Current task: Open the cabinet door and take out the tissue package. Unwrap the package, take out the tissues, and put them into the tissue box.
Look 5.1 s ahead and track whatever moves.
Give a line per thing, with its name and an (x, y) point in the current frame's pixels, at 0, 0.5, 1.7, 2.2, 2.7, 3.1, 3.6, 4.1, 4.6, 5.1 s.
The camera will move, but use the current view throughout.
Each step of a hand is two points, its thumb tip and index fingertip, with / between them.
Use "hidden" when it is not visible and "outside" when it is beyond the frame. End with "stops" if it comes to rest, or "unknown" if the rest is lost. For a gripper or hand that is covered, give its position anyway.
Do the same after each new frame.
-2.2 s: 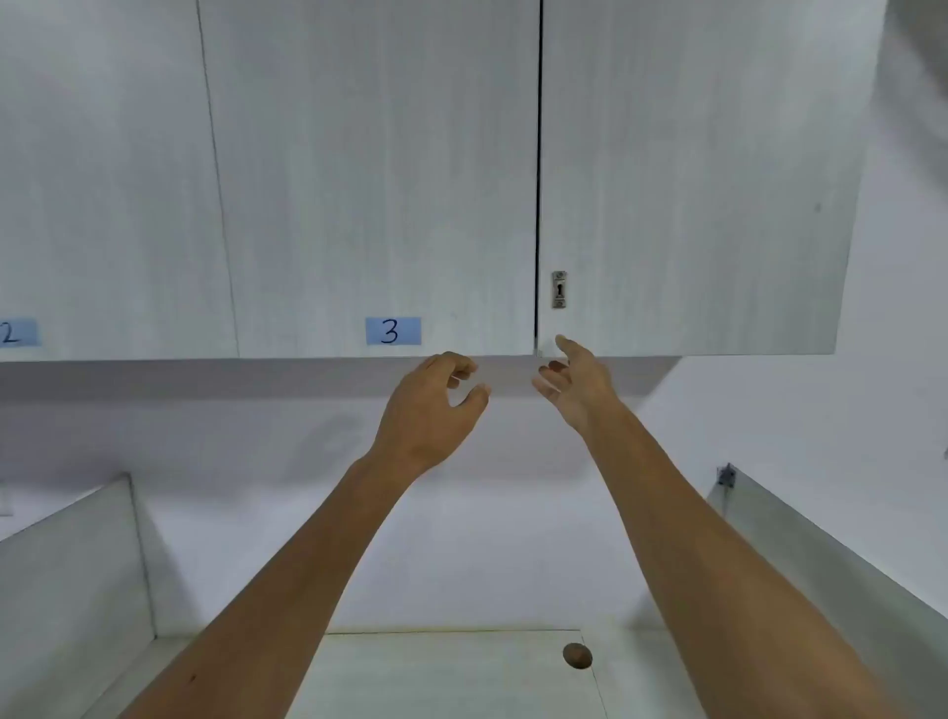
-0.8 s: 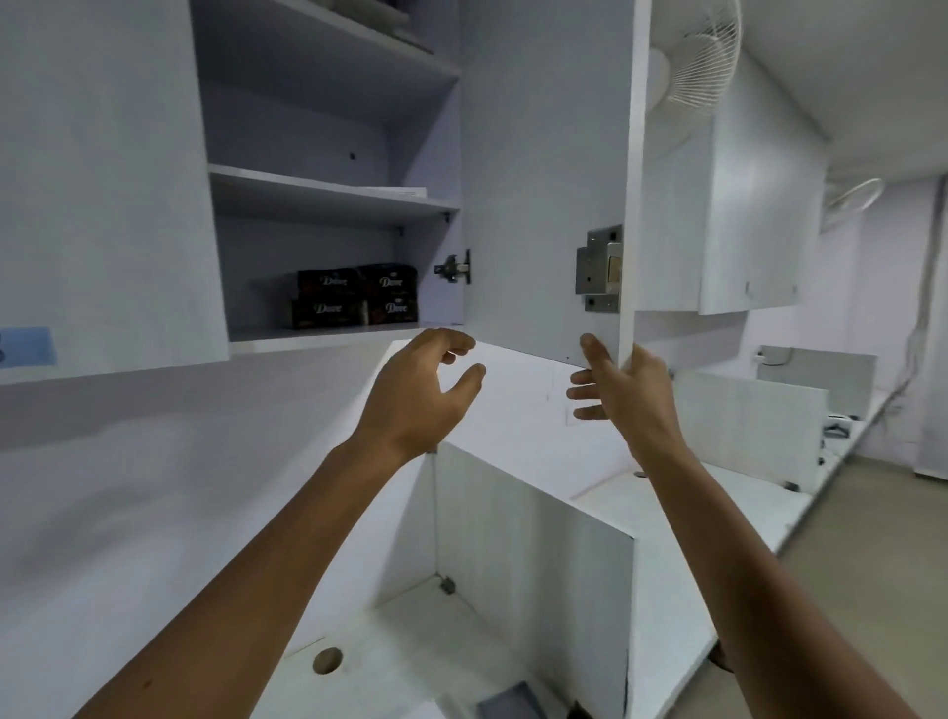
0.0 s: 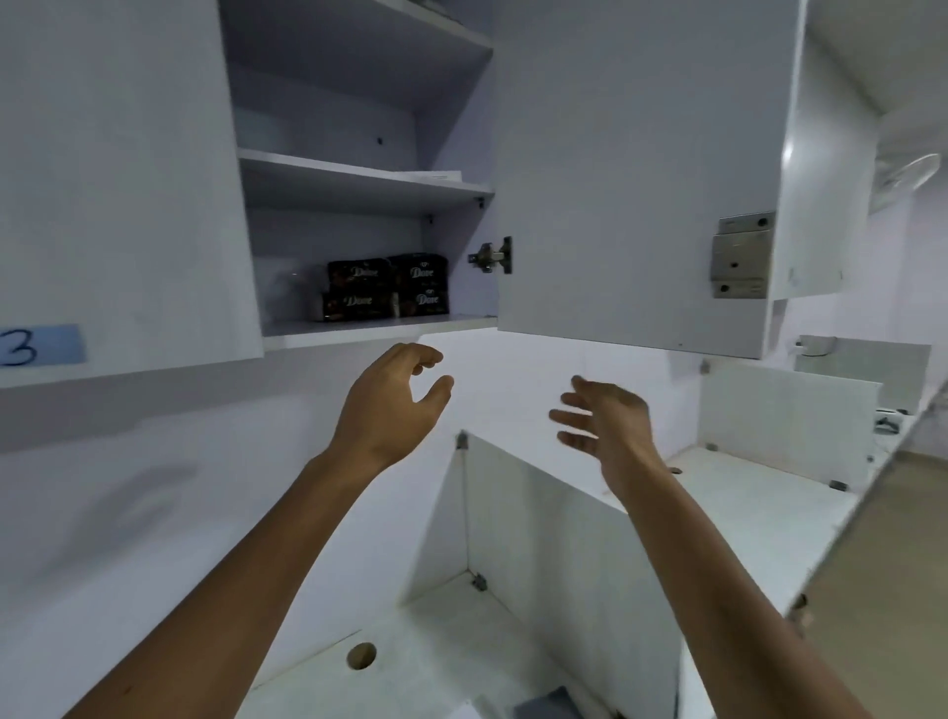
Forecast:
black and clear Dove tissue package: (360, 274) (369, 267) (341, 501) outside outside outside outside outside outside outside
stack of white tissues: hidden hidden (333, 488) outside outside outside outside outside outside outside
left hand: (445, 378)/(439, 359) (346, 286)/(333, 273) (340, 516)/(346, 511) outside outside outside outside outside outside outside
right hand: (573, 385)/(569, 390) (371, 291)/(376, 288) (344, 539)/(342, 515) outside outside outside outside outside outside outside

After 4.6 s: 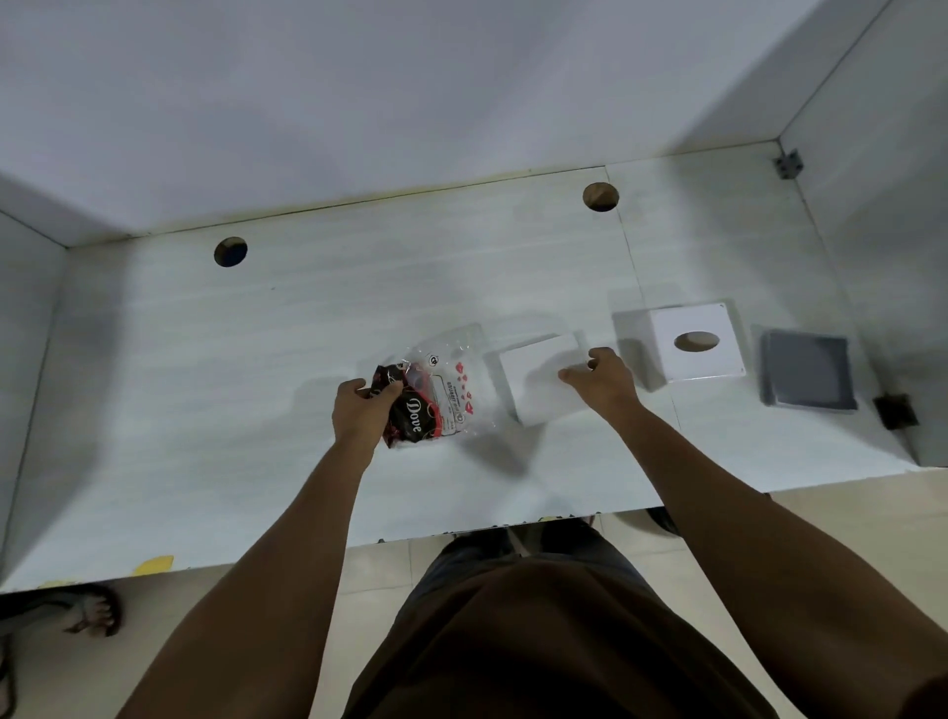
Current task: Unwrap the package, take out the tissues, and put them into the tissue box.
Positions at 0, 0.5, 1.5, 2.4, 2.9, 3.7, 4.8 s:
white tissue box with oval slot: (695, 344) (695, 344) (677, 329) (679, 346) stops
left hand: (400, 381)/(371, 385) (484, 341)/(479, 328) (661, 342)/(660, 339) (652, 347)/(647, 349) (532, 391)/(506, 384) (531, 396)/(506, 389) (527, 397)/(525, 370)
right hand: (560, 371)/(590, 355) (613, 376)/(629, 368) (733, 326)/(700, 330) (712, 358)/(723, 356) (553, 367)/(591, 357) (541, 364)/(555, 369) (564, 401)/(564, 377)

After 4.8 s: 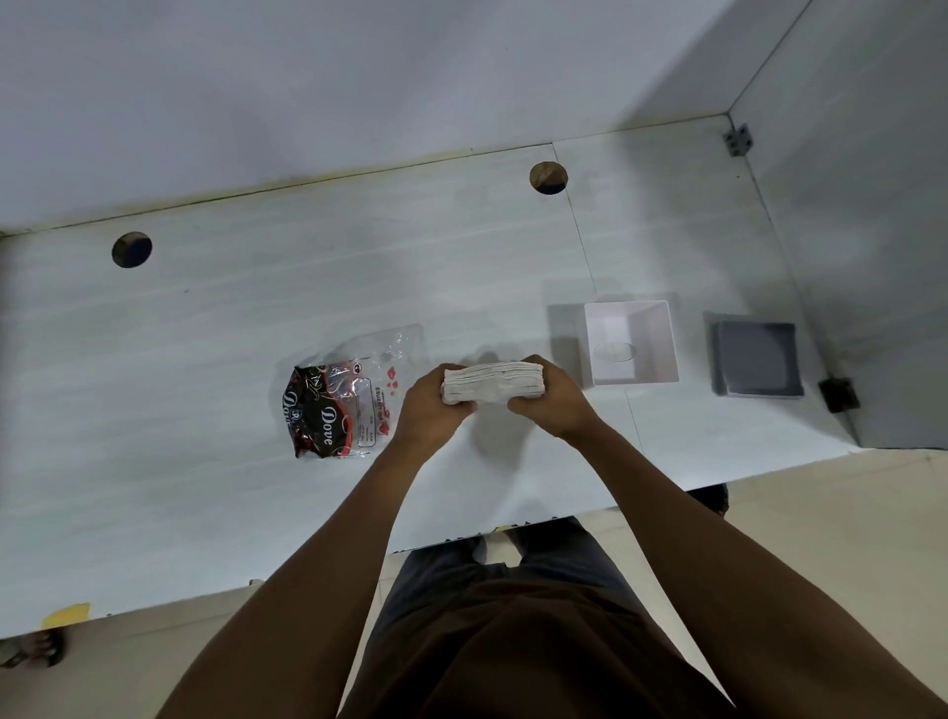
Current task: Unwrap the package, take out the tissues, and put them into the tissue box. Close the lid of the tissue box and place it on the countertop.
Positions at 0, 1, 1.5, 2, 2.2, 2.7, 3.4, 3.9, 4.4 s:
stack of white tissues: (493, 383) (645, 327) (639, 343) (637, 346) (629, 348) (628, 349) (642, 348) (642, 348) hidden
gray square tissue box lid: (758, 359) (758, 359) (758, 359) (758, 359) (758, 359) (758, 359) (759, 355) (748, 299) (640, 332)
left hand: (475, 405)/(472, 375) (614, 333)/(604, 335) (614, 352)/(583, 308) (596, 361)/(596, 324) (599, 362)/(597, 327) (596, 363)/(595, 332) (667, 334)/(667, 321) (643, 319)/(629, 313) (599, 319)/(584, 321)
right hand: (515, 407)/(513, 381) (670, 341)/(671, 351) (661, 353)/(675, 323) (661, 359)/(647, 320) (651, 367)/(645, 334) (651, 367)/(643, 327) (717, 378)/(729, 376) (755, 332)/(753, 333) (689, 352)/(689, 359)

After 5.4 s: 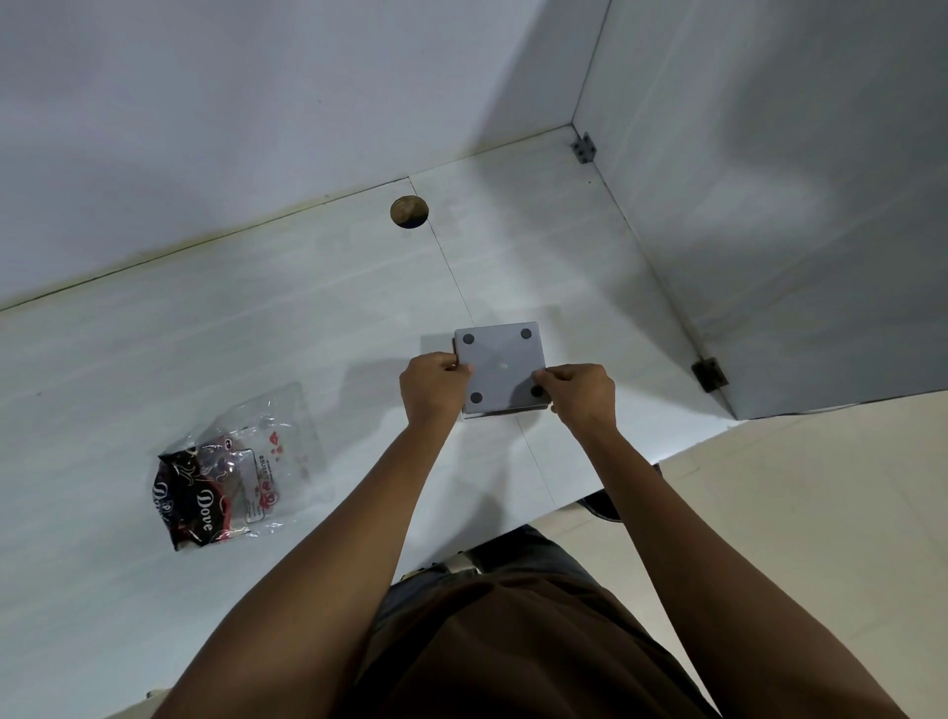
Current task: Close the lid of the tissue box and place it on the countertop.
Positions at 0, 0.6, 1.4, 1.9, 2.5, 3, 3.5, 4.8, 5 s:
white tissue box with oval slot: (499, 409) (499, 409) (499, 409) (499, 409) (492, 380) (508, 350) (532, 367) (588, 323) (588, 323)
gray square tissue box lid: (501, 368) (491, 375) (491, 386) (492, 387) (492, 373) (507, 374) hidden hidden hidden
left hand: (467, 372)/(462, 370) (457, 379)/(458, 370) (456, 365)/(442, 377) (457, 357)/(450, 360) (461, 400)/(454, 366) (483, 352)/(464, 351) (507, 388)/(497, 370) (275, 461)/(280, 449) (134, 514)/(136, 504)
right hand: (542, 372)/(535, 385) (533, 384)/(531, 397) (530, 374)/(537, 387) (521, 360)/(528, 367) (536, 391)/(525, 377) (542, 335)/(548, 355) (570, 378)/(566, 373) (361, 444)/(370, 424) (271, 455)/(321, 438)

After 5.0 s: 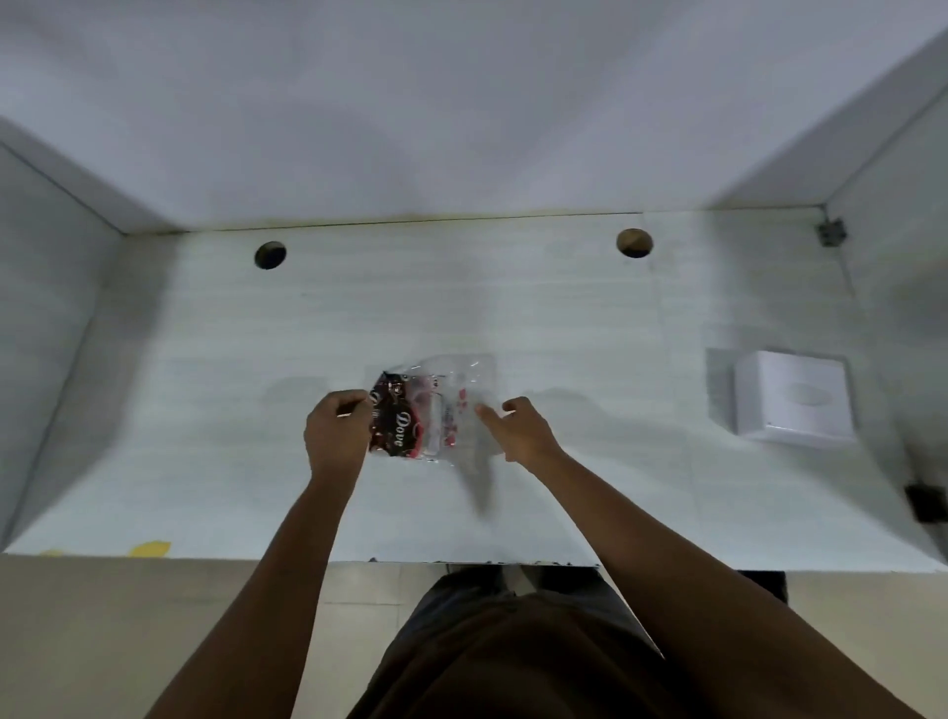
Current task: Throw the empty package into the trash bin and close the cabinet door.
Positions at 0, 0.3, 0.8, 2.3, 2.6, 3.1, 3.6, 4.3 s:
black and clear Dove tissue package: (430, 409) (430, 407) (500, 420) (736, 583) (736, 589) (724, 600) (724, 600) hidden
left hand: (368, 406)/(369, 399) (400, 415)/(379, 432) (471, 424)/(470, 419) (685, 593)/(691, 594) (695, 607)/(700, 607) (725, 633)/(727, 638) outside unknown
right hand: (474, 403)/(504, 408) (424, 411)/(461, 415) (530, 418)/(542, 432) (726, 584)/(767, 609) (742, 615)/(758, 615) (777, 658)/(774, 657) outside unknown

